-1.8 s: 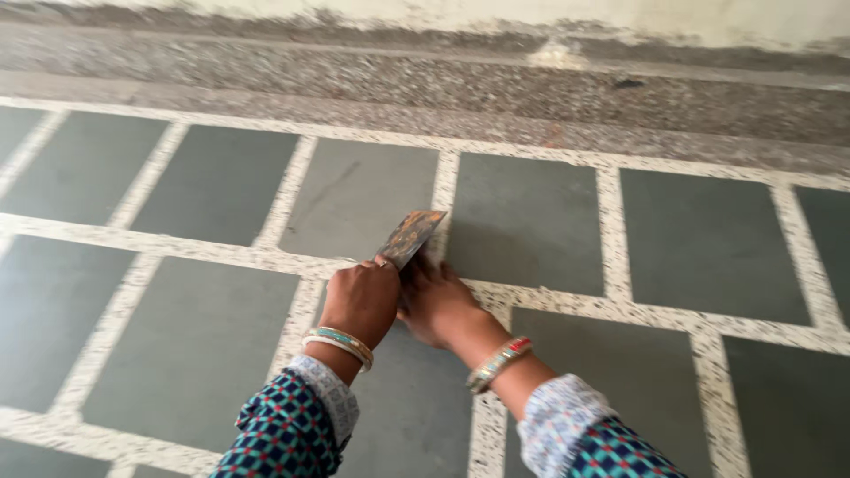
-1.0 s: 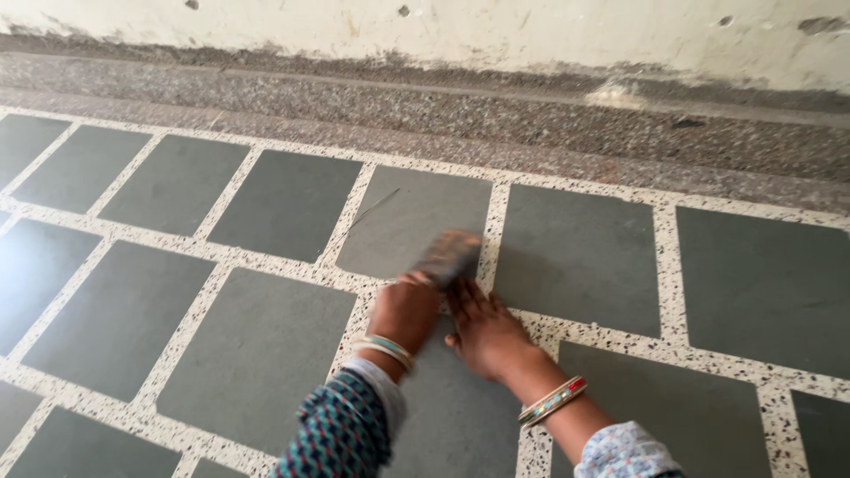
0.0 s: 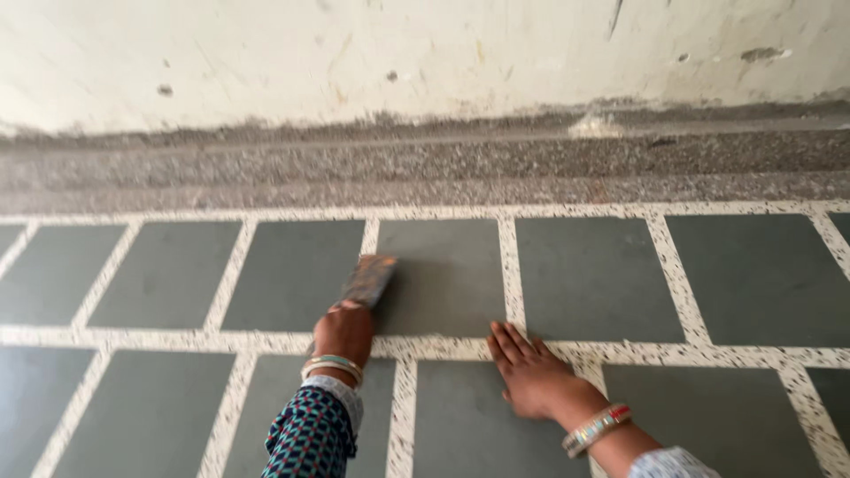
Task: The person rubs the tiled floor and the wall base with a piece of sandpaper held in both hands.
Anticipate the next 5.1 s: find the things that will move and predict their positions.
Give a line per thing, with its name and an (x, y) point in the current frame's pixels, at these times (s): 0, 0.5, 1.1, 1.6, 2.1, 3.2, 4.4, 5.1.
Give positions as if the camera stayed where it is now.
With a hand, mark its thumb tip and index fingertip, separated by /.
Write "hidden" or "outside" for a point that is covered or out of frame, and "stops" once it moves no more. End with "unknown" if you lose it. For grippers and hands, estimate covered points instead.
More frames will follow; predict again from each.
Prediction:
flat rectangular scraper sheet (sandpaper): (368, 283) (481, 271) (350, 286) (307, 293) (319, 270) outside outside outside
left hand: (359, 313)/(349, 309) (479, 299)/(461, 277) (336, 328)/(324, 303) (293, 331)/(281, 304) (312, 298)/(296, 280) (265, 450)/outside outside outside
right hand: (505, 388)/(492, 333) (490, 407)/(479, 351) (457, 391)/(460, 348) (380, 353)/(373, 302) (374, 360)/(354, 300) outside outside outside

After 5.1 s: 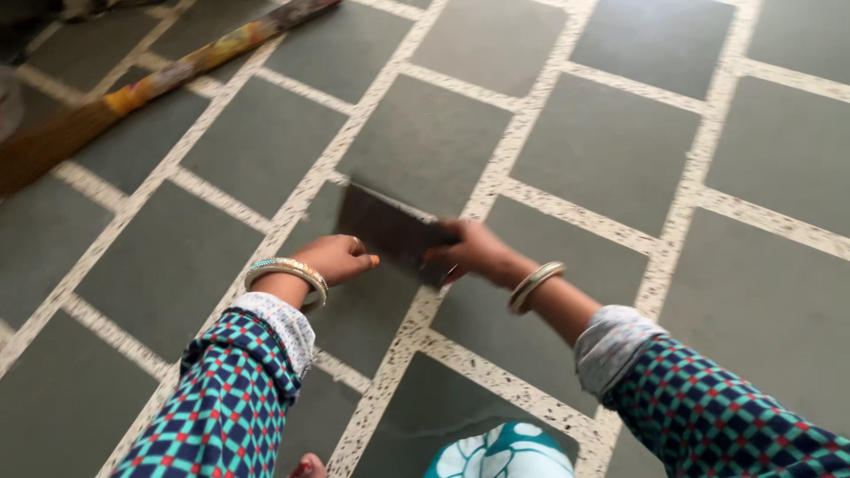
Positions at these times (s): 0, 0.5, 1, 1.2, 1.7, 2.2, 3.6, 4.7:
flat rectangular scraper sheet (sandpaper): (392, 232) (309, 222) (367, 195) (432, 123) (383, 241) (481, 240) (479, 237) (462, 220)
left hand: (375, 260)/(362, 260) (307, 279)/(295, 273) (280, 309)/(271, 314) (289, 297)/(274, 292) (343, 258)/(314, 172) (430, 229)/(472, 182) (463, 276)/(472, 243) (440, 247)/(450, 195)
right hand: (430, 257)/(424, 243) (349, 258)/(342, 240) (396, 230)/(399, 217) (441, 162)/(447, 141) (421, 270)/(419, 258) (515, 259)/(504, 245) (516, 270)/(498, 242) (495, 245)/(477, 218)

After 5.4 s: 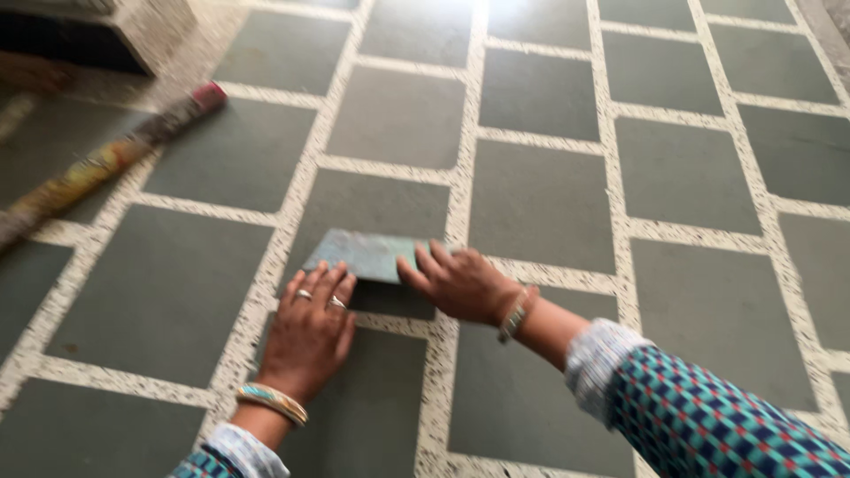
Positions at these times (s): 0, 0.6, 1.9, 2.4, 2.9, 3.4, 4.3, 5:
flat rectangular scraper sheet (sandpaper): (372, 256) (401, 262) (380, 262) (373, 287) (368, 248) (394, 204) (322, 234) (333, 256)
left hand: (350, 317)/(350, 275) (373, 289)/(375, 259) (366, 325)/(365, 280) (361, 330)/(363, 278) (362, 323)/(357, 269) (333, 337)/(336, 299) (314, 352)/(293, 289) (311, 341)/(292, 282)
right hand: (427, 284)/(405, 257) (448, 287)/(427, 261) (431, 281)/(402, 261) (423, 304)/(392, 283) (422, 275)/(397, 250) (431, 239)/(404, 215) (371, 267)/(344, 241) (400, 278)/(365, 258)

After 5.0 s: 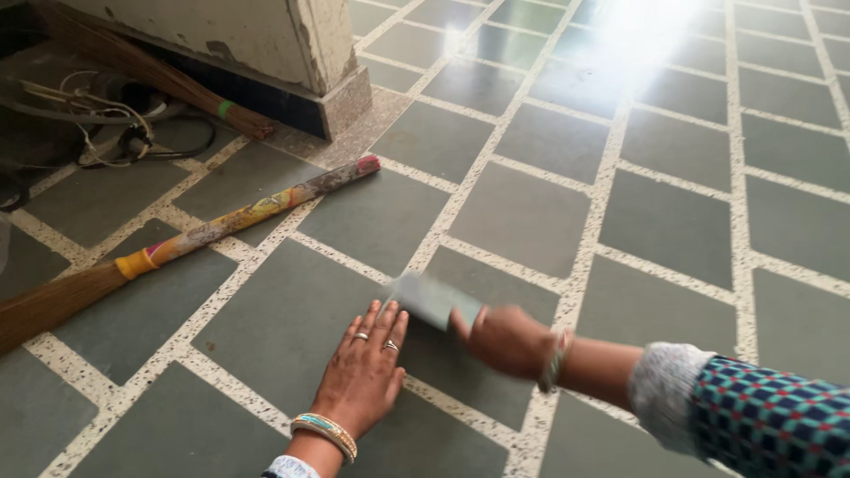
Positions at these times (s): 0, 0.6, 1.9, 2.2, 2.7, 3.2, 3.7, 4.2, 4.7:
flat rectangular scraper sheet (sandpaper): (433, 301) (429, 313) (424, 323) (425, 323) (471, 264) (454, 252) (402, 255) (413, 259) (426, 247)
grass broom with colorful wrapped handle: (212, 231) (212, 231) (212, 231) (212, 231) (212, 231) (212, 231) (279, 262) (299, 226) (305, 162)
left hand: (398, 370)/(399, 313) (380, 467)/(397, 395) (407, 412)/(407, 353) (420, 360)/(413, 352) (465, 304)/(467, 273) (379, 267)/(363, 226) (338, 241)/(358, 213) (352, 234)/(389, 209) (346, 187)/(385, 172)
right hand: (488, 339)/(459, 311) (453, 355)/(438, 322) (466, 363)/(439, 332) (461, 368)/(441, 337) (492, 309)/(476, 279) (481, 295)/(463, 262) (439, 287)/(414, 259) (450, 290)/(427, 260) (460, 282)/(440, 252)

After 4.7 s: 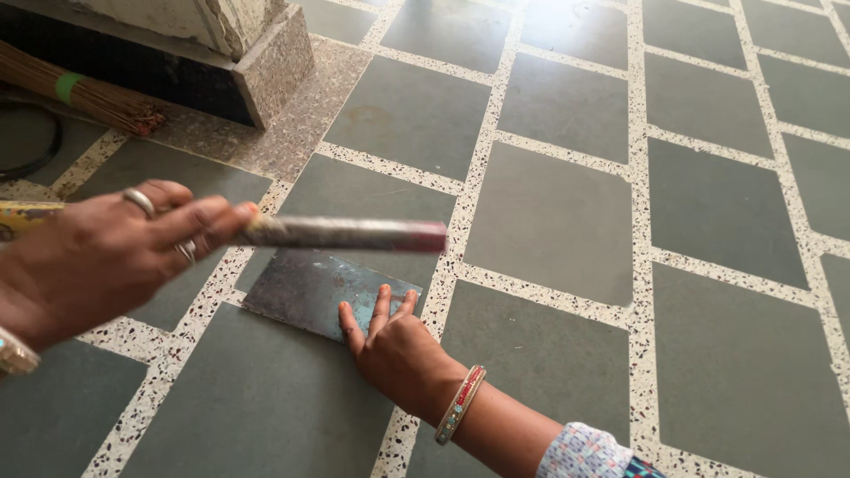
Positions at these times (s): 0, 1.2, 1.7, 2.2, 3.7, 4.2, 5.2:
flat rectangular scraper sheet (sandpaper): (327, 297) (296, 256) (329, 289) (357, 345) (435, 225) (361, 239) (508, 275)
grass broom with colorful wrapped handle: (46, 219) (43, 96) (26, 401) stops
left hand: (172, 231)/(242, 201) (123, 181)/(161, 125) (305, 343)/(317, 300) (339, 391)/(366, 300) (320, 394)/(294, 302) (318, 414)/(283, 320) outside/(457, 414)
right hand: (380, 343)/(348, 300) (344, 302)/(311, 261) (362, 336)/(340, 295) (346, 395)/(341, 354) (459, 270)/(447, 238) (395, 279)/(380, 252) (567, 324)/(533, 296)

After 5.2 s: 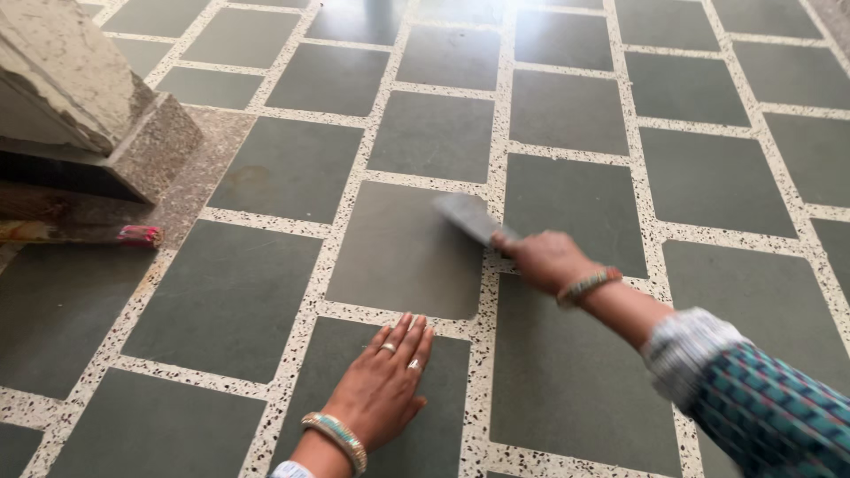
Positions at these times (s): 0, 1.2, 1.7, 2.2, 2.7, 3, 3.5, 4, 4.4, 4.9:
flat rectangular scraper sheet (sandpaper): (471, 220) (427, 398) (439, 284) (436, 283) (438, 270) (493, 248) (421, 294) (452, 206) (308, 298) (375, 214)
left hand: (423, 403)/(426, 328) (325, 355)/(333, 316) (388, 314)/(416, 278) (387, 341)/(409, 306) (421, 323)/(433, 255) (418, 327)/(427, 274) (426, 315)/(441, 244) (401, 306)/(395, 243) (328, 312)/(300, 260) (318, 338)/(285, 281)
right hand: (525, 256)/(496, 237) (502, 427)/(461, 400) (490, 302)/(469, 281) (493, 305)/(466, 283) (477, 312)/(458, 280) (535, 283)/(511, 255) (448, 313)/(425, 286) (487, 249)/(472, 226) (331, 332)/(319, 312) (413, 243)/(395, 218)

